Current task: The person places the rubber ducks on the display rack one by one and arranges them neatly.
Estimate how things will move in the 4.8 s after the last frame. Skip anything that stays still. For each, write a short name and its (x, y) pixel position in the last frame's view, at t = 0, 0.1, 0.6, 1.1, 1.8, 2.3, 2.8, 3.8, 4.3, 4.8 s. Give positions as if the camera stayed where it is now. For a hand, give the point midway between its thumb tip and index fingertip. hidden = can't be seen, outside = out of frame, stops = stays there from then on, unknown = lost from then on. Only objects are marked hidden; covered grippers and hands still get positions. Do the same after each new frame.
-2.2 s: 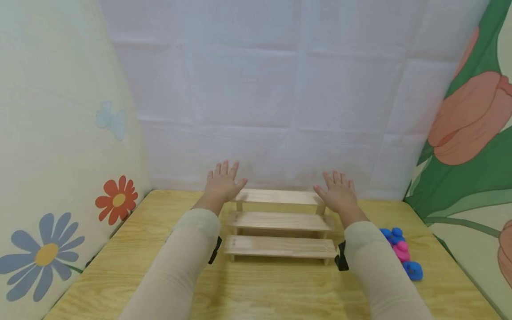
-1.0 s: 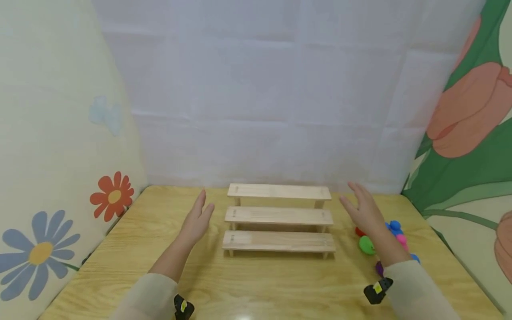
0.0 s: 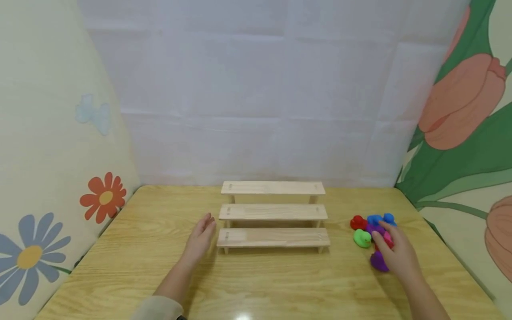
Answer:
purple rubber duck: (378, 261) (378, 261) (378, 261) (380, 260) (380, 259) (370, 258) (364, 259) (358, 252) (333, 227) (314, 207)
left hand: (197, 216) (198, 218) (204, 223) (207, 226) (207, 228) (206, 228) (208, 227) (206, 233) stops
right hand: (357, 224) (359, 228) (360, 243) (360, 250) (357, 253) (349, 253) (340, 255) (338, 246) (315, 222) (296, 205)

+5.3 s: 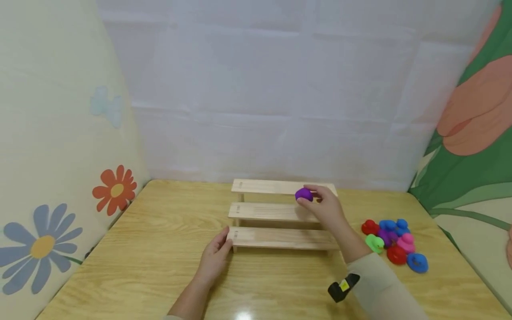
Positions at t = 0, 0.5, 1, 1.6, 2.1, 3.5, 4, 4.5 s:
purple rubber duck: (303, 196) (281, 185) (265, 181) (257, 180) (252, 181) stops
right hand: (284, 192) (260, 181) (245, 178) (236, 176) (231, 177) (247, 179) (267, 183) (291, 193)

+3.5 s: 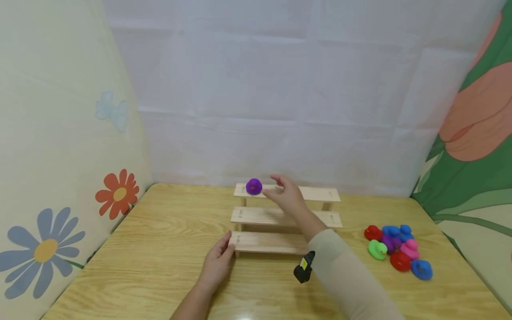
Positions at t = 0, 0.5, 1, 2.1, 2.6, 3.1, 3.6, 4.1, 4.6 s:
right hand: (250, 182) (270, 187) (295, 197) (334, 221) (352, 230) (367, 238) (375, 245) (376, 247) (376, 251)

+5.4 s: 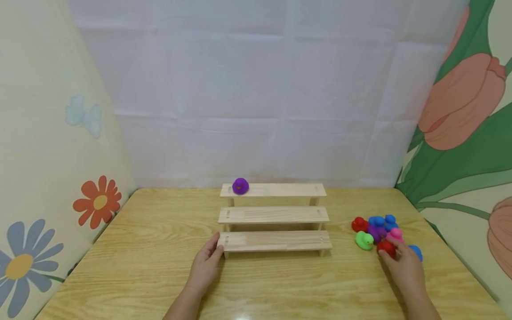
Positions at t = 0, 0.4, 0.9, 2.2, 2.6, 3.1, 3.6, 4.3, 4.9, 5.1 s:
red rubber duck: (386, 248) (386, 246) (386, 243) (333, 204) (316, 194) (301, 189) (286, 187) (279, 188) stops
right hand: (365, 242) (367, 239) (367, 235) (317, 200) (300, 191) (283, 186) (269, 184) (260, 183) stops

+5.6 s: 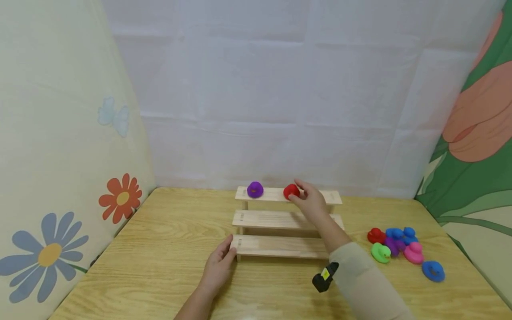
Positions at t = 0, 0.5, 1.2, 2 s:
right hand: (275, 186) (284, 190) (308, 197) (346, 211)

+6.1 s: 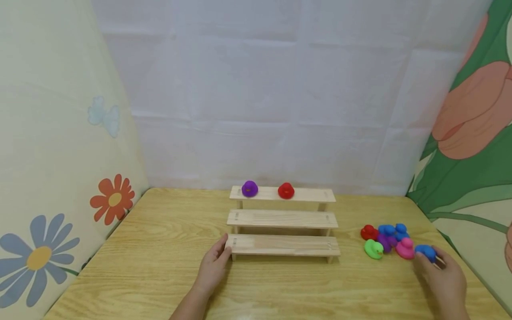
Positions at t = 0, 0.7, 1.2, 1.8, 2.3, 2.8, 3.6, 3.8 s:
blue rubber duck: hidden hidden (383, 209) (355, 196) (335, 190) (322, 190) (317, 191) (317, 191)

